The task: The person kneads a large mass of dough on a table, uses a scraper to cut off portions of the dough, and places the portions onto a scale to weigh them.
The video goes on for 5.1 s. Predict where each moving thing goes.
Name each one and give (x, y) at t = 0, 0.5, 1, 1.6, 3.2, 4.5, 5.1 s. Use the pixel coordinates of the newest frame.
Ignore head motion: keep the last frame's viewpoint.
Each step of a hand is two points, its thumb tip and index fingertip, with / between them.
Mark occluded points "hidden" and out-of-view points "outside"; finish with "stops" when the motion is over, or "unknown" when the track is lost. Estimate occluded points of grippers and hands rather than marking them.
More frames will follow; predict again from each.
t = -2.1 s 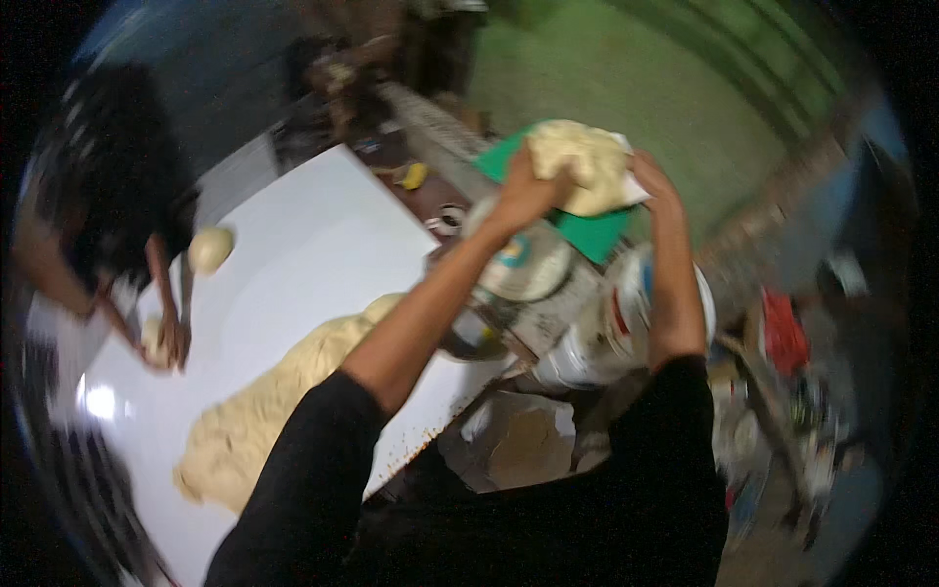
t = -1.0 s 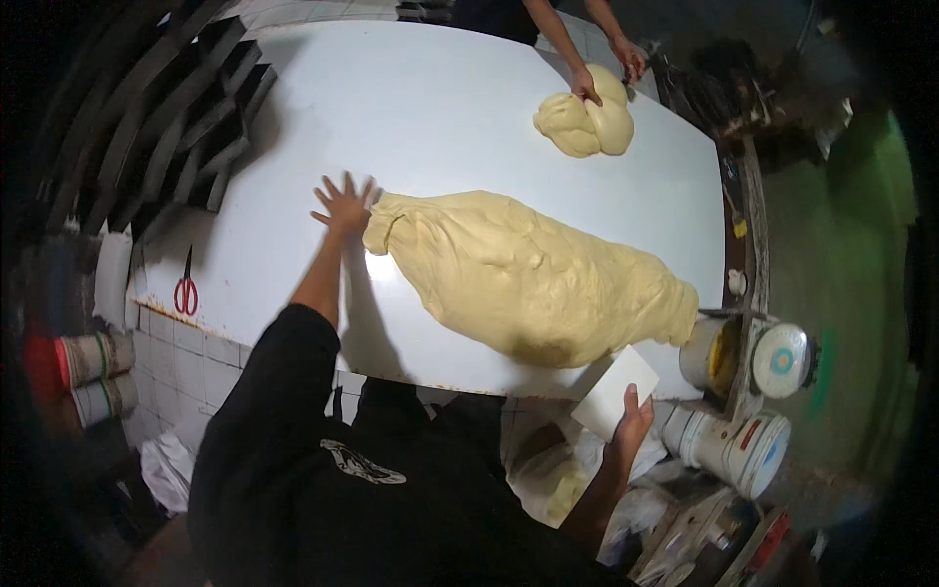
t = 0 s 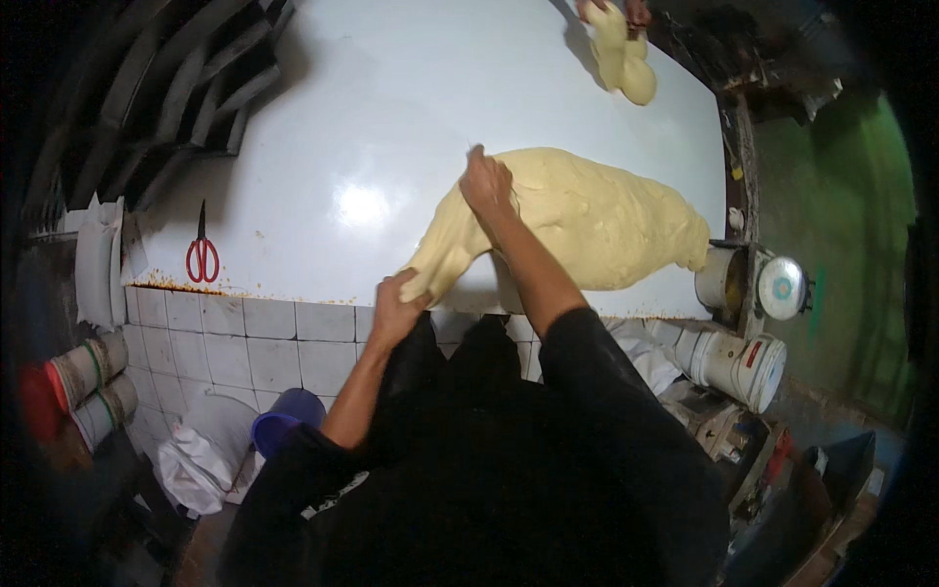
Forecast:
white dough scraper: (475, 156) (499, 240) (439, 139) (646, 320) (702, 385) (819, 299) (826, 339)
dough portion: hidden hidden (383, 234) (371, 219) (836, 331) (836, 299) (825, 304)
small dough scrap: hidden hidden hidden hidden hidden (809, 313) (668, 173)
left hand: (423, 295)/(415, 275) (454, 221)/(453, 186) (392, 252)/(383, 234) (410, 207)/(408, 196) (869, 318)/(897, 294) (810, 312)/(813, 308) (669, 174)/(666, 160)
right hand: (475, 168)/(481, 158) (498, 248)/(508, 243) (449, 148)/(454, 141) (661, 311)/(656, 303) (714, 384)/(711, 381) (821, 302)/(823, 296) (827, 339)/(829, 338)

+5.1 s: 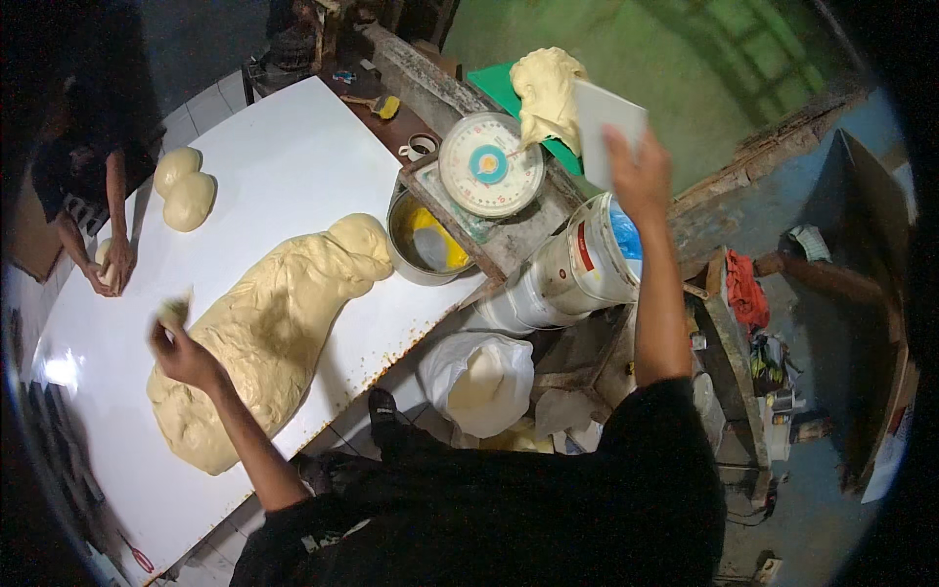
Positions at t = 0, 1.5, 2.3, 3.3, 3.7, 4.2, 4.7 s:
white dough scraper: (609, 132) (620, 351) (604, 113) (384, 326) (270, 456) (168, 418) (207, 459)
large mass of dough: (261, 340) (261, 340) (261, 340) (261, 340) (261, 340) (172, 409) (214, 380)
dough portion: (547, 95) (547, 95) (558, 97) (88, 339) stops
dough portion: hidden hidden hidden hidden hidden (189, 502) (156, 461)
left hand: (169, 320)/(162, 308) (611, 14)/outside (579, 86)/(523, 46) unknown
right hand: (607, 131)/(615, 121) (636, 340)/(644, 335) (612, 102)/(612, 109) (384, 303)/(394, 293) (268, 460)/(282, 443) (170, 426)/(176, 416) (206, 469)/(213, 460)

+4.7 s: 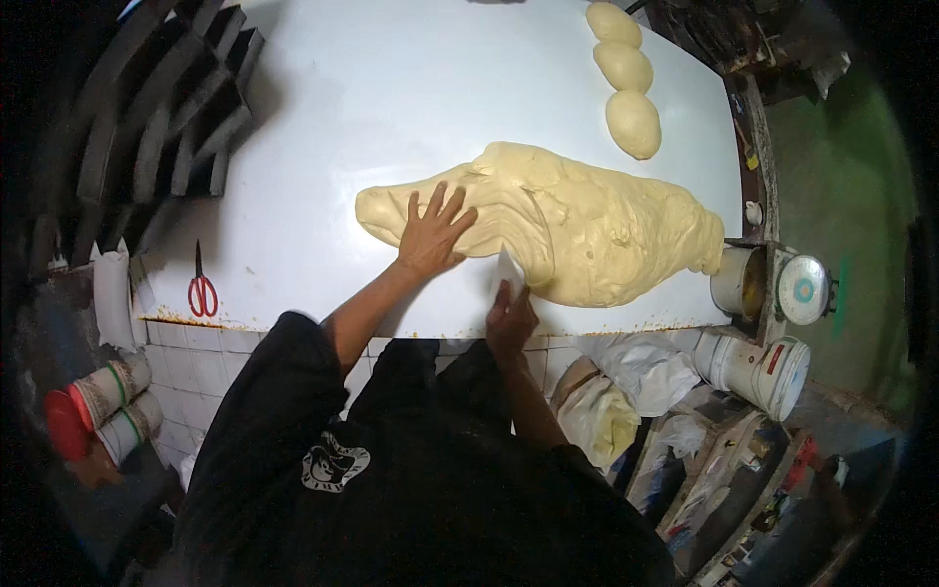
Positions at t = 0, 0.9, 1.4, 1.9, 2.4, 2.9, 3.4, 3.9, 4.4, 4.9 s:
white dough scraper: (508, 273) (495, 210) (700, 346) (725, 405) (708, 411) (713, 395) (828, 361) (866, 278) (761, 336) (581, 278)
large mass of dough: (580, 223) (607, 223) stops
dough portion: (403, 213) (321, 278) (446, 279) (868, 288) (845, 301) (845, 301) (845, 301) (830, 237) (599, 36) (674, 66)
left hand: (465, 256)/(468, 215) (346, 280)/(321, 234) (486, 281)/(475, 255) (874, 304)/(879, 296) (890, 345)/(892, 333) (650, 268)/(664, 242) (760, 279)/(754, 269) (840, 224)/(847, 236) (674, 24)/(651, 11) (541, 191)/(522, 167)
right hand: (496, 280)/(511, 279) (506, 187)/(512, 177) (713, 339)/(705, 332) (735, 411)/(731, 406) (721, 417)/(713, 414) (727, 393)/(719, 389) (834, 361)/(828, 358) (880, 285)/(873, 269) (779, 330)/(768, 324) (586, 269)/(593, 264)

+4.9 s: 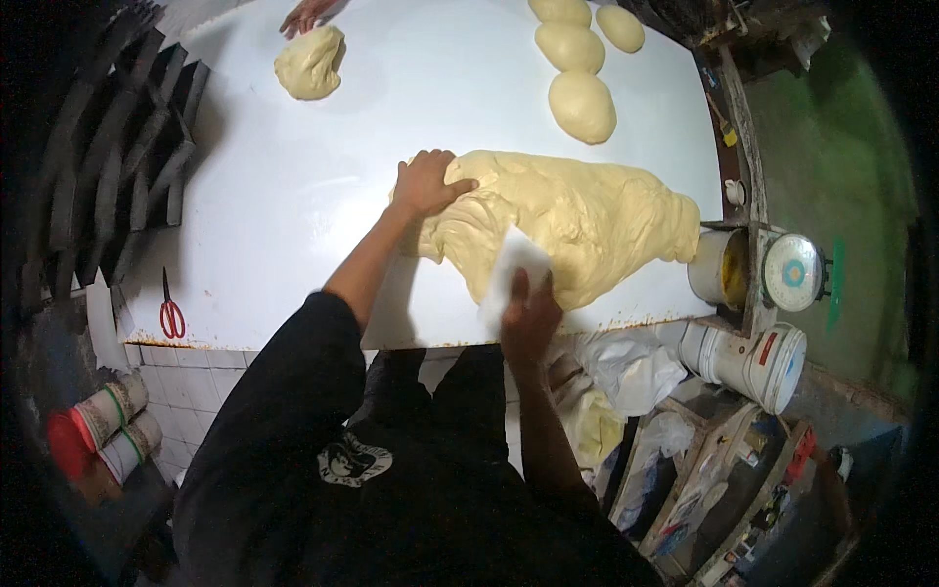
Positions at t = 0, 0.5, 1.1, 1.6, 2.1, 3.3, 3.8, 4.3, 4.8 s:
white dough scraper: (514, 279) (439, 151) (435, 138) (572, 248) (708, 393) (718, 401) (688, 359) (816, 357) (848, 273)
large mass of dough: (546, 223) (556, 226) (569, 219) (559, 215) stops
dough portion: hidden (414, 258) (386, 253) (379, 231) (709, 275) (829, 262) (829, 262) (829, 262) (827, 253)
left hand: (471, 188)/(453, 165) (374, 304)/(373, 288) (313, 306)/(308, 295) (411, 254)/(379, 220) (767, 293)/(768, 267) (587, 245)/(596, 218) (572, 299)/(582, 280) (781, 266)/(782, 253) (833, 270)/(842, 257)
right hand: (517, 268)/(528, 261) (440, 159)/(450, 160) (432, 144)/(439, 144) (588, 227)/(590, 214) (722, 392)/(717, 385) (732, 387)/(728, 380) (703, 352)/(704, 347) (829, 354)/(827, 350) (855, 264)/(855, 268)

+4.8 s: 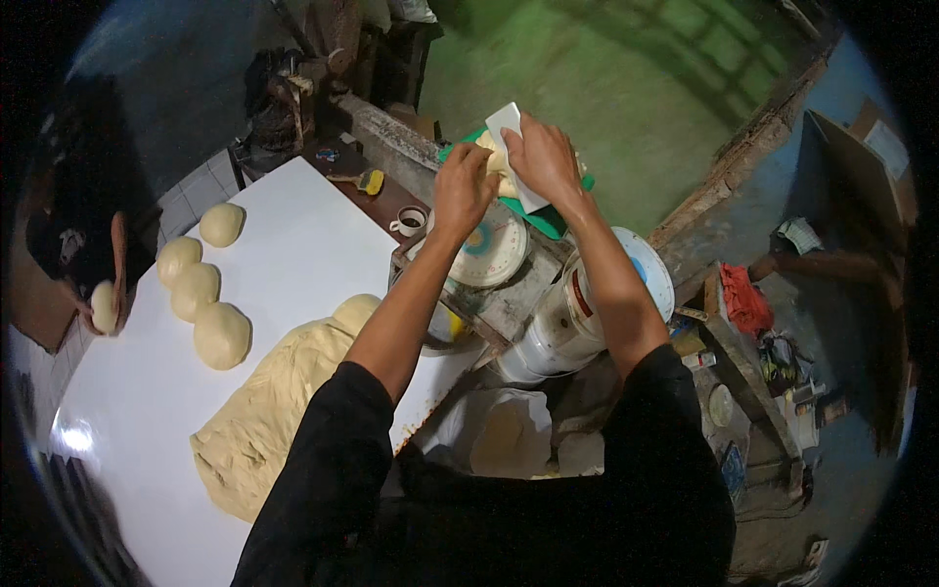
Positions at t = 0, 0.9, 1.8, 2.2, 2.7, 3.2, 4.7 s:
white dough scraper: (514, 151) (524, 141) (612, 187) (408, 113) (382, 342) (327, 507) (188, 486)
dough portion: (502, 161) (498, 168) (536, 169) (369, 170) (100, 388) (102, 355) (102, 355)
left hand: (495, 179)/(488, 151) (247, 253)/(236, 237) (395, 255)/(400, 244) (333, 169)/(365, 137) (83, 372)/(93, 361) (302, 525)/(294, 505) (209, 557)/(198, 547)
right hand: (504, 134)/(519, 133) (517, 121)/(531, 129) (613, 166)/(611, 174) (404, 70)/(400, 81) (377, 310)/(389, 303) (326, 514)/(337, 503) (176, 481)/(180, 466)

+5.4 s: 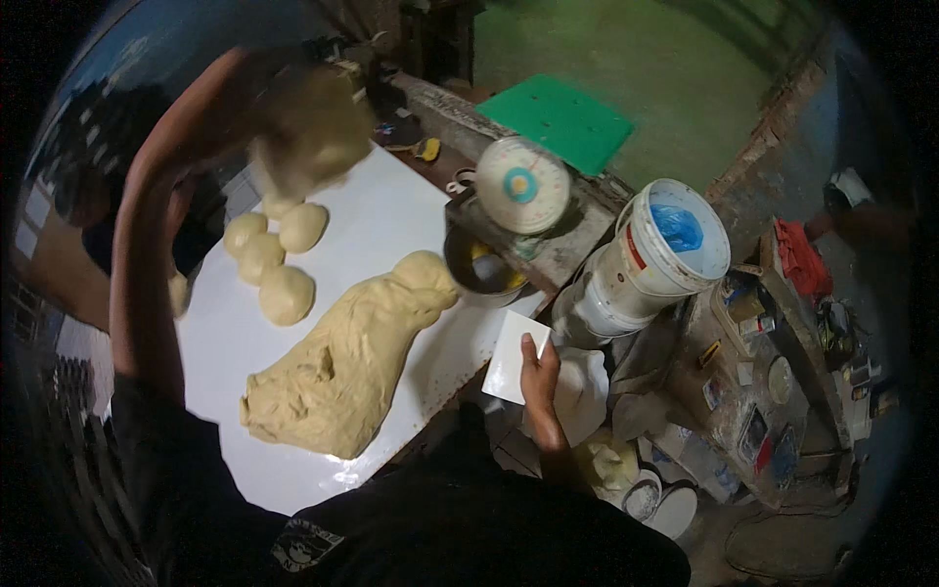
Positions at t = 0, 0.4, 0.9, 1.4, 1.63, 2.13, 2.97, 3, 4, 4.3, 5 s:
white dough scraper: (515, 358) (585, 356) (557, 354) (451, 390) (461, 382) (373, 403) (527, 351) (531, 354) (318, 430) (284, 381) (310, 446)
large mass of dough: (345, 364) (345, 364) (345, 364) (345, 364) (345, 364) (345, 364) (345, 364) (345, 364) (345, 364) (333, 379) (314, 383)
dough portion: (311, 129) (582, 96) (589, 110) (589, 110) (589, 110) (589, 110) (545, 67) (540, 63) (190, 355) hidden hidden
dough portion: hidden hidden hidden hidden hidden hidden hidden hidden hidden (288, 437) (274, 459)
left hand: (278, 132)/(302, 70) (582, 86)/(590, 54) (367, 179)/(352, 156) (374, 399)/(369, 373) (376, 408)/(372, 384) (344, 388)/(349, 382) (502, 23)/(521, 35) (486, 18)/(505, 27) (295, 380)/(290, 374) (295, 450)/(297, 454) (289, 449)/(279, 435)
right hand: (529, 338)/(532, 334) (603, 341)/(600, 340) (573, 333)/(574, 332) (453, 368)/(463, 363) (461, 361)/(470, 358) (366, 381)/(367, 365) (534, 326)/(531, 331) (536, 328)/(534, 333) (310, 421)/(321, 408) (284, 388)/(292, 381) (302, 443)/(310, 428)

